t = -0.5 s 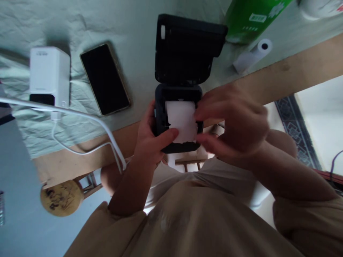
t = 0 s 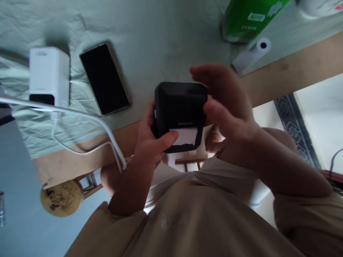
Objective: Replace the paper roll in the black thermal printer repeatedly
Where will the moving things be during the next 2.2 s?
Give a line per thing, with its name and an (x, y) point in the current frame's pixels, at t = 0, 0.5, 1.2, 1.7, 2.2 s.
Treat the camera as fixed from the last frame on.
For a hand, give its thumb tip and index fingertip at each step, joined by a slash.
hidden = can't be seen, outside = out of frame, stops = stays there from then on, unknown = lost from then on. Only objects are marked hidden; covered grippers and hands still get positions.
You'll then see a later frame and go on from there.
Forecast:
thin white paper roll with wide black core: (183, 136) (182, 139) (181, 132) (187, 118) (257, 77)
right hand: (201, 108)/(194, 74) (184, 128)/(180, 88) (195, 121)/(203, 89) (191, 114)/(189, 111) (239, 87)/(236, 72)

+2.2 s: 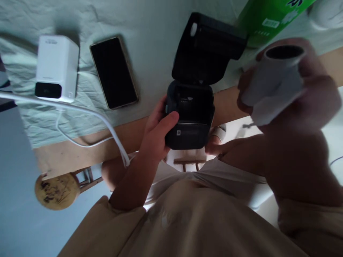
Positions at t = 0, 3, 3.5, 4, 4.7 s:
black thermal printer: (190, 114) hidden (189, 114) (202, 110) (201, 108)
thin white paper roll with wide black core: (274, 80) (230, 74) stops
white paper roll with narrow core: hidden hidden (192, 139) (204, 135) (200, 134)
black smartphone: (114, 72) (114, 72) (114, 72) (114, 72) (134, 86)
right hand: (255, 89)/(252, 74) (227, 99)/(239, 62) (193, 127)/(192, 81) (205, 127)/(207, 77) (199, 128)/(208, 74)

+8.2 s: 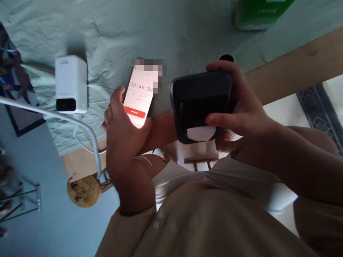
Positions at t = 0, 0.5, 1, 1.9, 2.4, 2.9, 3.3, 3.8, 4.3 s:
black thermal printer: (201, 106) (201, 106) (201, 106) (201, 106) (201, 106) (185, 109) (190, 107) (191, 110) (181, 107)
white paper roll with narrow core: (201, 133) (201, 133) (201, 133) (201, 133) (203, 134) (185, 134) (190, 121) (195, 113) (300, 28)
black smartphone: (140, 94) (147, 101) (147, 101) (141, 89) (136, 81) stops
left hand: (145, 127)/(124, 88) (162, 123)/(127, 86) (161, 123)/(127, 86) unknown

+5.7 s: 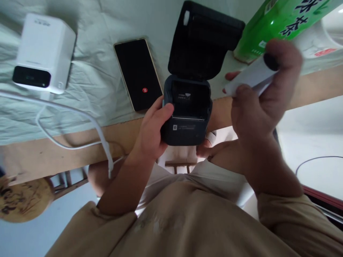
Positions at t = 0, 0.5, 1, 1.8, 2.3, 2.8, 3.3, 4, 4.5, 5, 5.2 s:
black thermal printer: (187, 109) (188, 112) (189, 112) (192, 114) (189, 114) (195, 117) (192, 114) (189, 111) (190, 111) (191, 112) (191, 114)
thin white paper roll with wide black core: (253, 76) (193, 106) (192, 112) (190, 137) (183, 138) (198, 116) (227, 115) (225, 89) (225, 89) hidden hidden
white paper roll with narrow core: hidden (251, 77) (251, 77) (251, 77) (251, 77) (251, 77) (251, 77) (251, 77) (255, 73) (247, 102) (210, 103)
left hand: (174, 101)/(177, 101) (179, 105)/(180, 100) (189, 127)/(180, 99) (168, 106)/(180, 104) (162, 97)/(172, 104) (187, 116)/(187, 104) (182, 109)/(182, 102) (166, 104)/(173, 105) (172, 103)/(181, 100) (182, 109)/(183, 98) (184, 111)/(184, 101)
right hand: (237, 92)/(257, 52) (202, 111)/(197, 111) unknown

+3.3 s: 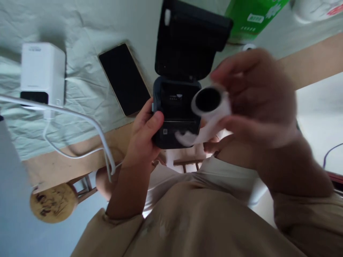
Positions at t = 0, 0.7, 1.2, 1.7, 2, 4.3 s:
thin white paper roll with wide black core: (211, 107) (208, 78) (208, 78) hidden hidden hidden
white paper roll with narrow core: (248, 48) (248, 48) (245, 53) hidden (175, 99) (187, 136)
left hand: (162, 107)/(167, 101) (149, 105)/(158, 105) (152, 104)/(162, 98) (162, 108)/(167, 96) (164, 110)/(168, 99) (179, 109)/(166, 94)
right hand: (207, 119)/(204, 79) (214, 84)/(225, 48) (241, 69)/(264, 16) (199, 110)/(194, 56) (184, 103)/(183, 98) unknown

